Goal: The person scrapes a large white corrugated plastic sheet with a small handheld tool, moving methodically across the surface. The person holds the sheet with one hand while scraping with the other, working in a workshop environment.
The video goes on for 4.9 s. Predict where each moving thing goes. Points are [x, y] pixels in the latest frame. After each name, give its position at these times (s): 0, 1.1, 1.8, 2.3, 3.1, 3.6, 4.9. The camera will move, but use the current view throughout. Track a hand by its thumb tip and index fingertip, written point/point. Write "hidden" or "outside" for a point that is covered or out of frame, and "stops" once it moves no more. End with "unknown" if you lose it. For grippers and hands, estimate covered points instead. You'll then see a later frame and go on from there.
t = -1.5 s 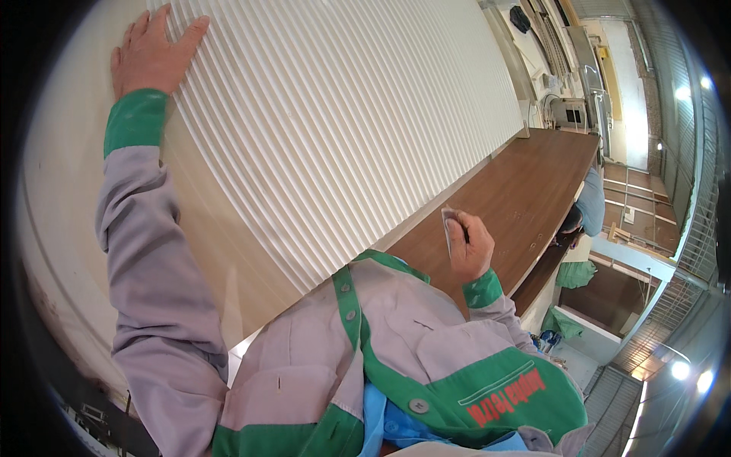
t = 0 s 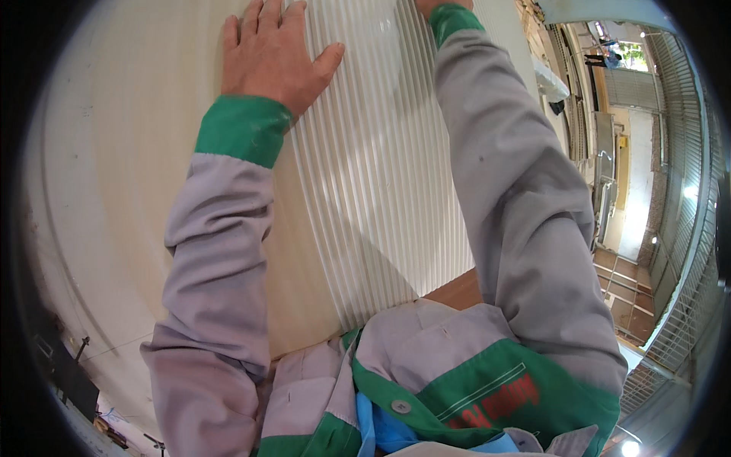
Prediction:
small dark folded sandpaper scraper: hidden [462, 221] [458, 279] [456, 276] [454, 271] hidden [445, 300]
left hand: [333, 45]/outside [317, 42]/[279, 2] [322, 43]/outside [327, 44]/outside [326, 37]/outside [340, 40]/outside [323, 39]/outside
right hand: outside [453, 210]/[458, 212] [451, 265]/[455, 262] outside [447, 268]/[451, 265] [421, 1]/[429, 7] [443, 296]/[446, 292]

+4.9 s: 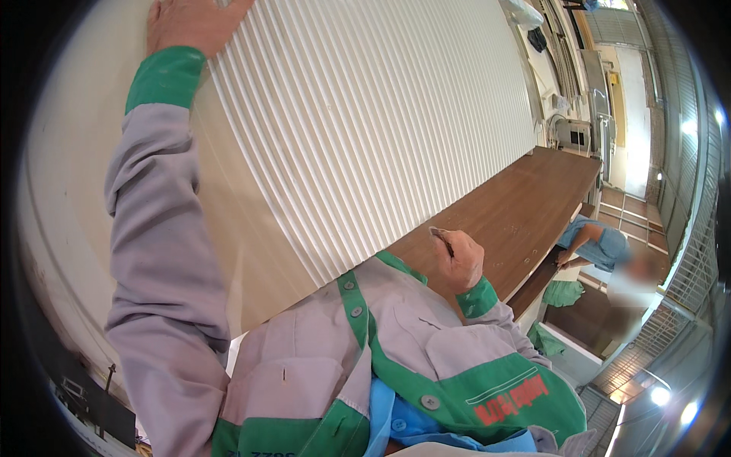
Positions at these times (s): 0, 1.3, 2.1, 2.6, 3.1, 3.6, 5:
small dark folded sandpaper scraper: [441, 239] [426, 168] [396, 148] [445, 235] [428, 188] [402, 106] [384, 63]
right hand: [438, 235]/[440, 229] [418, 163]/[421, 160] [395, 166]/[399, 163] [445, 233]/[443, 225] [420, 181]/[425, 184] [393, 109]/[401, 113] [376, 70]/[389, 78]

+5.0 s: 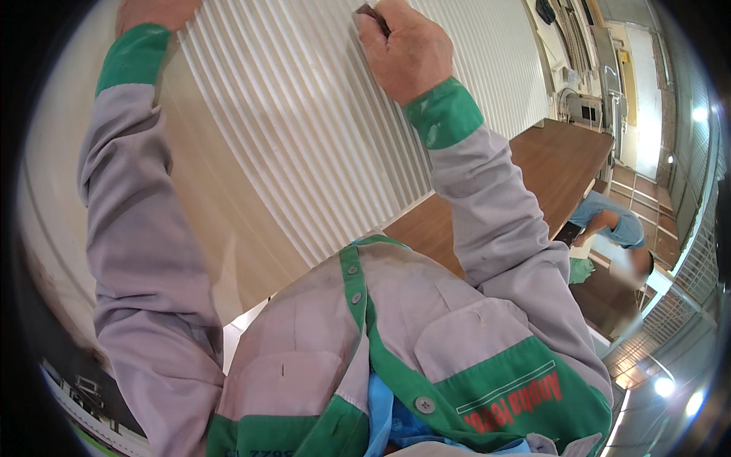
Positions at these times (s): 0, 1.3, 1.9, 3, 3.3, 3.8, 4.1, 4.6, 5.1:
small dark folded sandpaper scraper: [373, 18] [440, 196] [418, 145] [415, 161] outside [378, 39] [433, 207] [421, 182] [371, 20]
left hand: outside outside [203, 20]/outside [215, 11]/outside [219, 7]/outside [216, 3]/outside outside stops
right hand: [363, 25]/[380, 34] [432, 195]/[438, 184] [410, 140]/[415, 137] [409, 162]/[417, 161] outside [369, 40]/[385, 47] [426, 204]/[433, 204] [412, 177]/[417, 173] unknown

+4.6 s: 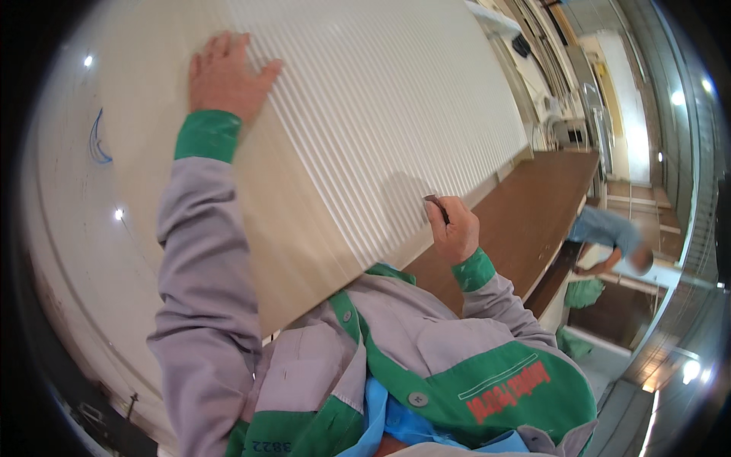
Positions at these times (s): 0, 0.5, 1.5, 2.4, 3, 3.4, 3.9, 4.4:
small dark folded sandpaper scraper: [437, 207] [394, 88] outside [389, 81] [450, 238] [404, 123] outside [431, 185]
left hand: [271, 62]/[239, 33] [278, 63]/[245, 35] [293, 58]/[262, 32] [273, 58]/[247, 28] [272, 56]/[246, 27] [279, 58]/[251, 32] stops
right hand: [431, 203]/[434, 200] outside outside [379, 82]/[390, 89] [443, 238]/[447, 235] [395, 121]/[399, 122] outside [424, 181]/[427, 180]

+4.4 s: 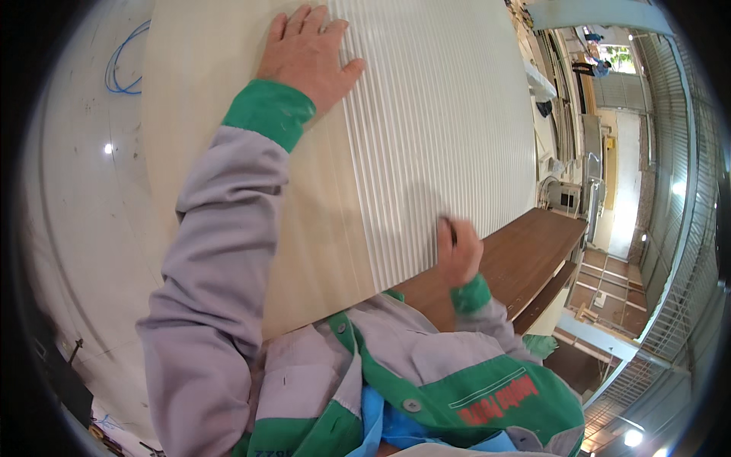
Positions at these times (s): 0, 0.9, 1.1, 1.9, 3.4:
small dark folded sandpaper scraper: [449, 228] [445, 266] [440, 294] hidden [440, 238]
right hand: [443, 223]/[446, 222] [439, 264]/[441, 259] [437, 290]/[440, 283] outside [436, 235]/[438, 231]

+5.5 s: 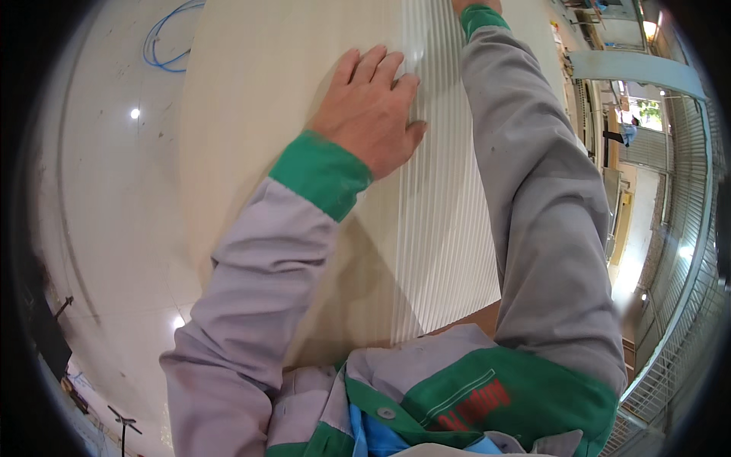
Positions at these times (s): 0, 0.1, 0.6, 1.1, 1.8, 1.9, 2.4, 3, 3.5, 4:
small dark folded sandpaper scraper: hidden hidden [437, 323] [456, 267] [472, 123] [459, 241] [463, 84] [454, 234] [431, 330] [431, 311]
left hand: [412, 116]/[404, 71] [418, 116]/[413, 71] [411, 102]/[400, 57] [414, 98]/[402, 52] [416, 97]/[402, 52] [414, 99]/[403, 55] [406, 108]/[399, 64] [402, 95]/[390, 53] [389, 80]/[379, 39] [390, 89]/[383, 52]
right hand: outside [465, 4]/[471, 10] [434, 320]/[437, 317] [452, 259]/[454, 257] [462, 118]/[467, 126] [455, 233]/[456, 230] [457, 82]/[462, 92] [448, 229]/[452, 231] [431, 332]/[433, 323] [427, 315]/[430, 319]

